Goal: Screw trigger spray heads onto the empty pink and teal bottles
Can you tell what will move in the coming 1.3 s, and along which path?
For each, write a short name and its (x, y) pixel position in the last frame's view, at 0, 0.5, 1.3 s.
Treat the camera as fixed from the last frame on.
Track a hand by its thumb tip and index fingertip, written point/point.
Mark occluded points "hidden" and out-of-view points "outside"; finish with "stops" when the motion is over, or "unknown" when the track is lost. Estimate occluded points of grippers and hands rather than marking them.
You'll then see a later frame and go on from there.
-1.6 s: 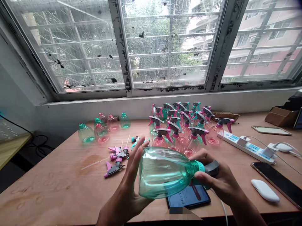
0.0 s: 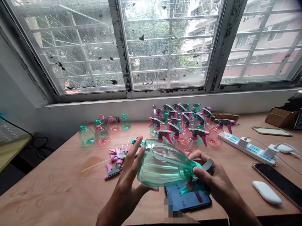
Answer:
teal plastic bottle: (164, 164) (167, 156) (159, 162)
left hand: (154, 178)/(144, 147) (140, 169)/(145, 161) (146, 175)/(142, 146)
right hand: (191, 166)/(189, 163) (192, 160)/(190, 163) (184, 180)/(185, 167)

